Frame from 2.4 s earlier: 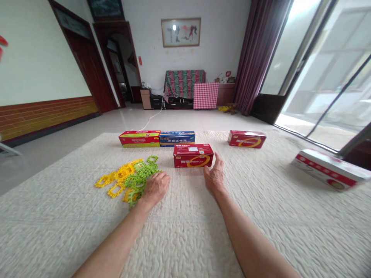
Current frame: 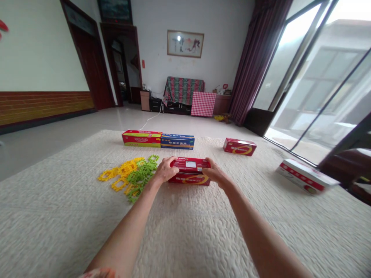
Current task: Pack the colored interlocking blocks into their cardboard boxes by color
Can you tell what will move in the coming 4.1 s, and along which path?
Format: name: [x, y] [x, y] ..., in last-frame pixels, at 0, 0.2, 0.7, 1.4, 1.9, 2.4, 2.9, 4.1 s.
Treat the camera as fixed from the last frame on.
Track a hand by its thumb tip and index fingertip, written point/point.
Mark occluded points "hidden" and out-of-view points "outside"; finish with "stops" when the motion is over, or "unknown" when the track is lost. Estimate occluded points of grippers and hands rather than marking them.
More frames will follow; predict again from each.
dark red cardboard box with yellow swirl: [190, 171] [190, 171] [192, 172] [192, 172] [194, 173] [192, 176] stops
left hand: [175, 169]/[177, 159] [175, 168]/[178, 158] [176, 168]/[177, 158] [178, 164]/[175, 156] [181, 164]/[178, 159] [168, 157]/[171, 154] [178, 163]/[175, 166] [175, 166]/[180, 156]
right hand: [205, 169]/[203, 160] [205, 170]/[203, 162] [207, 168]/[205, 163] [208, 162]/[206, 161] [215, 154]/[211, 162] [215, 162]/[214, 163] [203, 170]/[213, 171] [216, 173]/[212, 167]

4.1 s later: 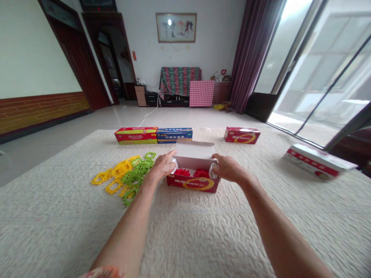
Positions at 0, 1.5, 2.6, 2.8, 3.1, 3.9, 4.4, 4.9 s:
dark red cardboard box with yellow swirl: [193, 171] [169, 146] [166, 143] [167, 142] [177, 144] [208, 170] stops
bunch of red interlocking blocks: [192, 173] [170, 162] [168, 185] stops
left hand: [171, 163]/[176, 151] [144, 150]/[145, 139] [145, 145]/[146, 136] [147, 145]/[147, 136] [156, 145]/[158, 134] [186, 163]/[181, 149] [178, 151]/[177, 148] [189, 161]/[184, 155]
right hand: [217, 166]/[212, 160] [193, 157]/[188, 143] [187, 150]/[183, 138] [187, 150]/[183, 139] [199, 150]/[196, 137] [228, 166]/[225, 150] [235, 151]/[235, 143] [228, 160]/[228, 152]

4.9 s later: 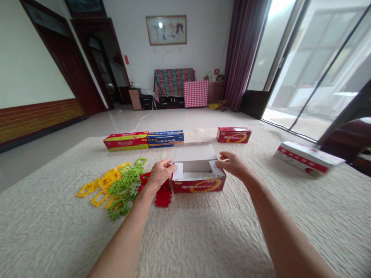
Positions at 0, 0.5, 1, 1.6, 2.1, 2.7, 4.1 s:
dark red cardboard box with yellow swirl: [198, 174] [197, 173] [197, 176] [195, 175] [196, 175] [195, 175] [206, 163]
left hand: [177, 166]/[173, 160] [177, 167]/[175, 160] [178, 167]/[175, 164] [178, 171]/[180, 168] [178, 172]/[180, 174] [179, 171]/[179, 173] [187, 172]/[186, 166]
right hand: [217, 162]/[218, 154] [216, 162]/[214, 159] [220, 159]/[212, 158] [214, 168]/[211, 164] [212, 174]/[211, 168] [206, 169]/[209, 170] [220, 165]/[229, 149]

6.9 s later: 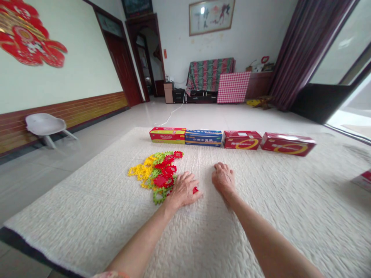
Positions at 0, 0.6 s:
left hand: [202, 191]/[200, 184] [184, 161]/[186, 158]

